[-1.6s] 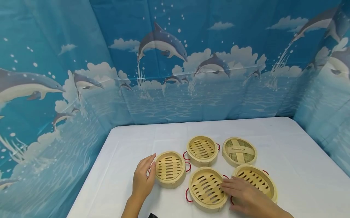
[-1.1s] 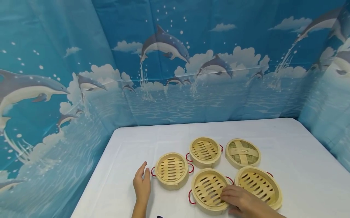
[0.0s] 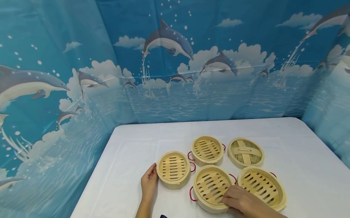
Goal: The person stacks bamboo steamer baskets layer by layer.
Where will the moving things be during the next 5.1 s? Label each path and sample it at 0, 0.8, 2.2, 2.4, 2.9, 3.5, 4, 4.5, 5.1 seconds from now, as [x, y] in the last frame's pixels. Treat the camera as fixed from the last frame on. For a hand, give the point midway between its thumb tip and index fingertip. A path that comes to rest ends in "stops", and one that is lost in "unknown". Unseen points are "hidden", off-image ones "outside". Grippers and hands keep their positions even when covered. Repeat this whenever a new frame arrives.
bamboo steamer basket with red handles: [213, 188] [194, 157] [176, 159] [175, 160] [174, 161] stops
right hand: [227, 208] [210, 173] [190, 172] [188, 173] [186, 174] [185, 177] [183, 177] stops

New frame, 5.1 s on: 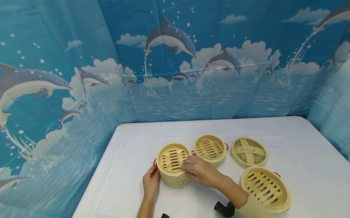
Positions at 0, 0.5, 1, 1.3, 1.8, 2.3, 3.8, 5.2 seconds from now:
bamboo steamer basket with red handles: [266, 188] [266, 188] [266, 188] [266, 188] [266, 188] [265, 190] [264, 190] [266, 168]
left hand: [164, 166] [164, 166] [157, 164] [158, 162] [160, 162] stops
right hand: [187, 174] [186, 174] [186, 174] [185, 174] [210, 173] [261, 178] [279, 213] [282, 190]

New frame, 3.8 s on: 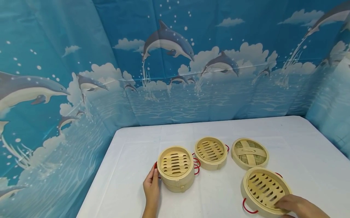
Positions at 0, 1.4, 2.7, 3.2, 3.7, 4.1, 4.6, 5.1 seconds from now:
bamboo steamer basket with red handles: [266, 191] [268, 169] [200, 143] [185, 152] [180, 155] [176, 158] [173, 159] [171, 160]
right hand: [283, 214] [285, 191] [217, 158] [202, 166] [197, 169] [194, 171] [190, 172] [188, 173]

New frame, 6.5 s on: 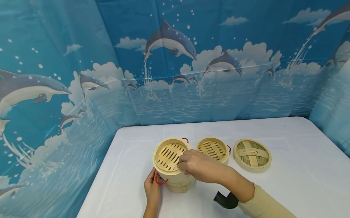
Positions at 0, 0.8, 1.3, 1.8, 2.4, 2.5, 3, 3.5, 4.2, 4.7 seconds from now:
right hand: [189, 172] [188, 175] [188, 173] [188, 172] [187, 175] [187, 176] [183, 175] [183, 176] [192, 169] [189, 172]

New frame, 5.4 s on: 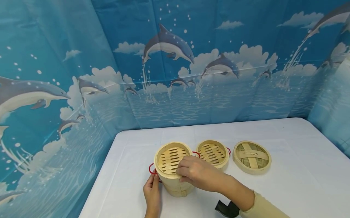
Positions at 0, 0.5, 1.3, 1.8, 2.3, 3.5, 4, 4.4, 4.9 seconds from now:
bamboo steamer basket with red handles: [213, 155] [213, 155] [213, 155] [213, 155] [213, 155] [212, 155] [212, 154] [211, 139] [198, 122]
right hand: [183, 179] [182, 177] [179, 178] [180, 177] [208, 158] [227, 169] [226, 166] [224, 152] [215, 137]

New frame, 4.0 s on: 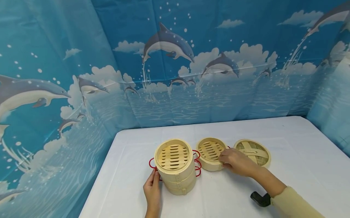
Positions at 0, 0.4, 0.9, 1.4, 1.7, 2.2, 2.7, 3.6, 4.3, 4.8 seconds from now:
bamboo steamer basket with red handles: [212, 153] [211, 138] [198, 120] [178, 137] [175, 143] [174, 149] stops
left hand: [162, 169] [162, 169] [162, 169] [161, 169] [161, 168] [162, 168] [154, 169] [155, 166] stops
right hand: [226, 164] [224, 150] [215, 136] [198, 151] [195, 156] [192, 161] [192, 163] [192, 163] [189, 163] [186, 165]

